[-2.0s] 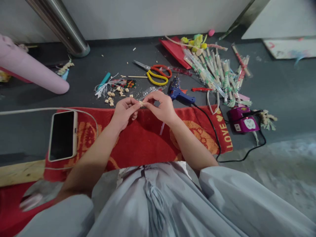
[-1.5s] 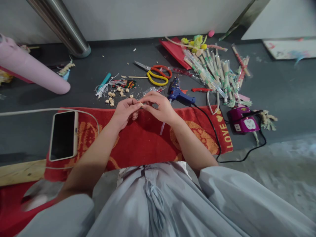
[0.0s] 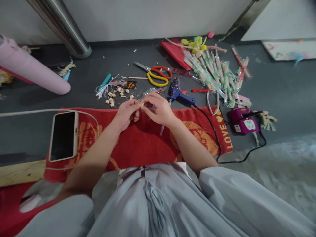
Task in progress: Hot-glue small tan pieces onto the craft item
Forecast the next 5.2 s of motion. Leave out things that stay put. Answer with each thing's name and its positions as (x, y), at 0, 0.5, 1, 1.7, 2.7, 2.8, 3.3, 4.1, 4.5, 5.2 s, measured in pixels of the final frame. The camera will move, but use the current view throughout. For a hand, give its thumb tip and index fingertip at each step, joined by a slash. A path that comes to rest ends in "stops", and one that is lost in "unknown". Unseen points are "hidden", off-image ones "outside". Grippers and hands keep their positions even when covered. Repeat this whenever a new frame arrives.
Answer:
small tan craft item: (142, 105) (142, 106) (142, 106) (142, 106) (142, 106) (142, 106) (142, 106) (142, 105) (141, 104) (133, 98)
left hand: (143, 106)/(139, 107) (143, 105)/(139, 107) (144, 104)/(140, 108) (144, 104)/(140, 107) (144, 104)/(140, 107) (144, 104)/(140, 107) (143, 104)/(140, 107) (143, 104)/(141, 108) (142, 104)/(140, 106) (134, 96)/(133, 101)
right hand: (142, 107)/(141, 106) (141, 107)/(142, 107) (141, 107)/(141, 108) (141, 107)/(141, 107) (141, 107)/(140, 107) (141, 107)/(140, 107) (141, 107)/(140, 107) (141, 106)/(140, 106) (153, 96)/(150, 96) (153, 100)/(149, 100)

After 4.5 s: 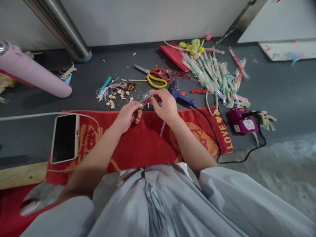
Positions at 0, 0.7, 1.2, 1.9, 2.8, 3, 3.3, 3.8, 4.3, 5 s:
small tan craft item: (141, 105) (133, 100) (133, 100) (132, 101) (133, 102) (134, 102) (133, 101) (134, 101) (136, 101) (138, 102)
tiny tan stick piece: (128, 67) (128, 67) (128, 67) (128, 67) (129, 68) (129, 68) (130, 68) (144, 86) (158, 105) (158, 105)
left hand: (142, 105)/(140, 108) (133, 98)/(133, 103) (133, 98)/(132, 102) (131, 101)/(132, 103) (133, 102)/(132, 106) (133, 103)/(132, 106) (132, 102)/(133, 105) (132, 101)/(133, 104) (135, 101)/(135, 104) (137, 102)/(137, 104)
right hand: (153, 98)/(150, 98) (152, 101)/(148, 101) (150, 105)/(146, 104) (143, 96)/(142, 96) (129, 70)/(130, 69) (129, 70)/(131, 70) (133, 71)/(132, 71) (153, 103)/(151, 104) (179, 91)/(175, 89) (178, 100)/(181, 94)

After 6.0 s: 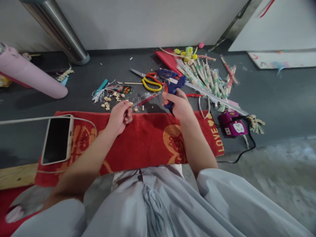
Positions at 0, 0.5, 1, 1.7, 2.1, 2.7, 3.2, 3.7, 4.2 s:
blue hot glue gun: (172, 82) (151, 92) (149, 94) (150, 94) (153, 93) (153, 93) (154, 92) (153, 95) (153, 94)
small tan craft item: (132, 103) (141, 111) (142, 112) (142, 112) (134, 104) (123, 97) stops
left hand: (132, 103)/(131, 106) (144, 111)/(140, 112) (144, 114)/(141, 114) (144, 113)/(140, 115) (136, 104)/(135, 108) (125, 96)/(127, 102) (126, 96)/(128, 100) stops
right hand: (160, 93)/(166, 93) (141, 110)/(147, 101) (140, 111)/(144, 104) (140, 109)/(145, 104) (143, 103)/(146, 103) (146, 100)/(149, 107) (149, 100)/(152, 109) (147, 103)/(151, 110) (146, 103)/(152, 111)

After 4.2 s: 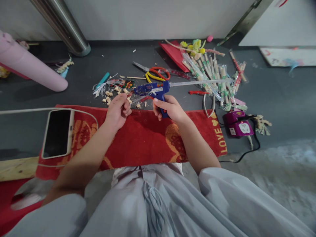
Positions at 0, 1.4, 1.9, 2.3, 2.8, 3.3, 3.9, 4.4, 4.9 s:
blue hot glue gun: (157, 90) (158, 89) (160, 89) (170, 82) (174, 95) (177, 98) stops
small tan craft item: (126, 91) (126, 91) (127, 92) (129, 93) (131, 94) (131, 95) (133, 96) stops
left hand: (128, 93)/(130, 96) (129, 92)/(131, 96) (129, 92)/(130, 97) (131, 93)/(132, 96) (133, 93)/(133, 97) (133, 95)/(134, 98) (134, 96)/(135, 99) stops
right hand: (150, 99)/(156, 107) (151, 99)/(158, 109) (153, 98)/(157, 106) (163, 91)/(163, 94) (181, 99)/(180, 92) (164, 101)/(161, 99) (159, 104)/(157, 105) (161, 103)/(156, 103) (162, 99)/(158, 99)

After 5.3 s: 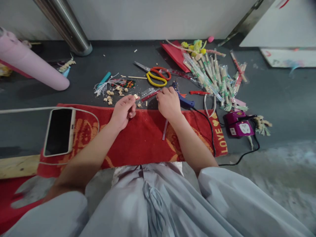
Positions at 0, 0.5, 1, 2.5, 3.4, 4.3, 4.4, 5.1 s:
small tan craft item: (136, 96) (136, 97) (137, 97) (144, 104) (144, 104) (142, 104) (142, 106) (144, 108)
tiny tan stick piece: hidden hidden (152, 99) (145, 104) (145, 104) hidden hidden hidden
left hand: (138, 97)/(138, 100) (138, 97)/(139, 101) (139, 98)/(139, 102) (146, 104)/(142, 108) (145, 105)/(142, 109) (143, 104)/(140, 108) (144, 107)/(139, 109) (146, 108)/(139, 112)
right hand: (160, 98)/(157, 99) (157, 102)/(156, 104) (154, 100)/(151, 102) (149, 105)/(147, 104) (149, 105)/(148, 107) (144, 105)/(142, 102) (144, 107)/(140, 104) (143, 109)/(141, 108)

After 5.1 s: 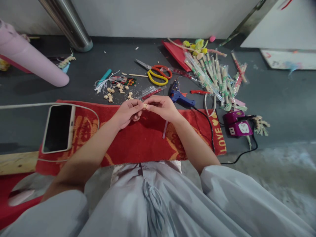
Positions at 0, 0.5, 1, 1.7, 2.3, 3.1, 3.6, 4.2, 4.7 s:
left hand: (147, 106)/(140, 110) (148, 105)/(141, 110) (147, 104)/(142, 110) (147, 103)/(142, 110) (147, 103)/(143, 101) (147, 104)/(145, 104) (146, 105)/(145, 105) stops

